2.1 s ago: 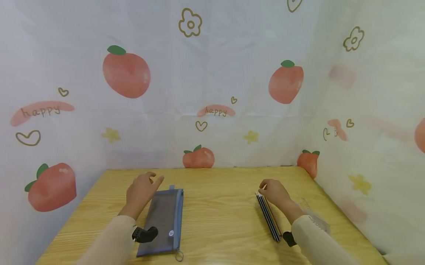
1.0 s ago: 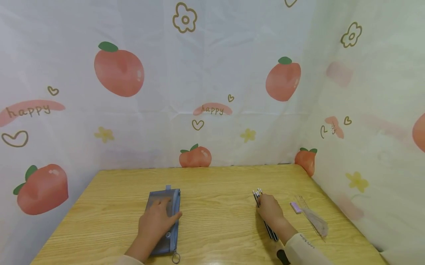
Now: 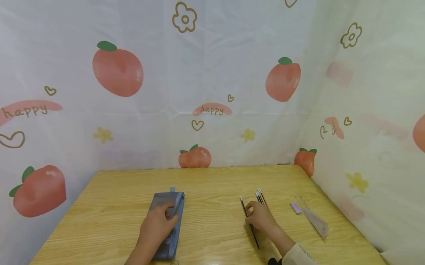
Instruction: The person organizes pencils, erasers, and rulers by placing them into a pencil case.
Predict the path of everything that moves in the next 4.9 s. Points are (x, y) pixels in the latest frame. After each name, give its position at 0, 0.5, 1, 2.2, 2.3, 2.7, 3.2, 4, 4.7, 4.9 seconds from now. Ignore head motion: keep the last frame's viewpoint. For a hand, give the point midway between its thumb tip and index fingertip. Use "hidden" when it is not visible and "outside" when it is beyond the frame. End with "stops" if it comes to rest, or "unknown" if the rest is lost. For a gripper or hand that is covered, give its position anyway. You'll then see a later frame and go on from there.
blue mesh pencil case: (164, 225) (168, 225) (174, 224) (180, 223) (181, 223) (184, 223) (189, 225) stops
black striped pencil: (250, 222) (241, 225) (233, 225) (209, 229) (208, 229) (207, 226) (205, 225) (201, 221) hidden hidden
left hand: (173, 212) (174, 212) (177, 212) (181, 210) (182, 210) (187, 211) (192, 214) (193, 214) (190, 213) (190, 212)
right hand: (245, 216) (237, 219) (228, 219) (205, 222) (204, 222) (202, 221) (203, 217) (200, 217) (241, 204) (257, 203)

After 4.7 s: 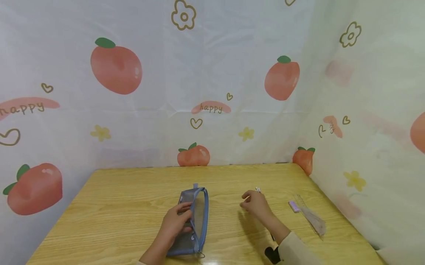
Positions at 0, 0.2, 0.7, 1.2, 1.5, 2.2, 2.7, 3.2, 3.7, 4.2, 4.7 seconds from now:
blue striped pencil: (265, 216) (265, 216) (265, 216) (264, 217) (262, 217) (257, 218) (247, 220) (235, 220) (223, 222) (215, 223) (210, 223)
right hand: (239, 203) (256, 202) (259, 207) (259, 207) (257, 208) (251, 209) (243, 212) (230, 212) (219, 214) (210, 215) (206, 214)

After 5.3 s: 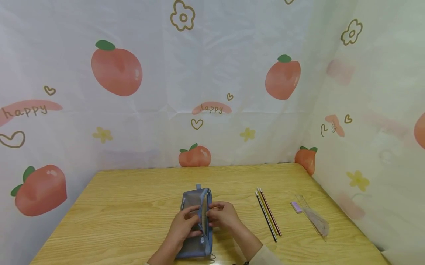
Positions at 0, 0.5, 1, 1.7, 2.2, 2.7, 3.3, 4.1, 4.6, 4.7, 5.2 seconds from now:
dark blue striped pencil: (266, 216) (266, 216) (266, 216) (266, 216) (266, 217) (263, 217) (256, 217) (244, 218) (234, 219) (232, 219) (223, 222)
right hand: (205, 212) (204, 213) (209, 213) (257, 206) (261, 209) (259, 209) (251, 211) (240, 210) (230, 211) (228, 211) (219, 213)

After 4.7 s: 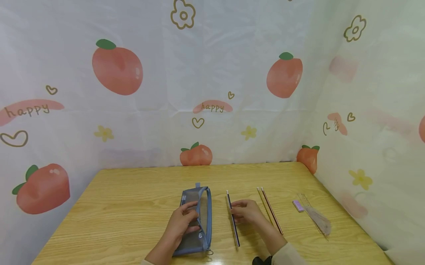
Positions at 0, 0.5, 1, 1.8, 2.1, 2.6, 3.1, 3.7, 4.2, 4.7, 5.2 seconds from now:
dark blue striped pencil: (233, 218) (224, 220) (219, 221) (216, 222) (215, 222) (213, 222) (211, 222) (208, 221) hidden hidden hidden
right hand: (229, 210) (220, 212) (215, 213) (212, 214) (211, 213) (209, 212) (208, 211) (207, 211) (211, 211) (254, 202) (264, 205)

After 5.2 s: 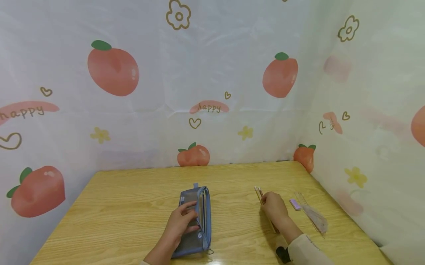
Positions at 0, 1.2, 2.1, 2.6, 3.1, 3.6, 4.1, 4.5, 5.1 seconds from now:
yellow pencil: (263, 208) (247, 211) (230, 216) (222, 219) (218, 221) (214, 222) (211, 222) stops
right hand: (261, 205) (243, 206) (227, 211) (220, 214) (216, 215) (212, 216) (208, 216) stops

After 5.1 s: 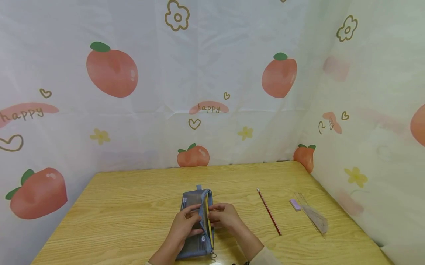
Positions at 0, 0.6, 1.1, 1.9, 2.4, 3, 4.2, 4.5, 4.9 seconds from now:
red striped pencil: (269, 212) (269, 212) (269, 212) (269, 212) (269, 212) (269, 212) (253, 215) (247, 215) (239, 216)
right hand: (206, 213) (204, 213) (203, 214) (241, 202) (262, 204) (265, 207) (250, 208) (243, 209) (235, 210)

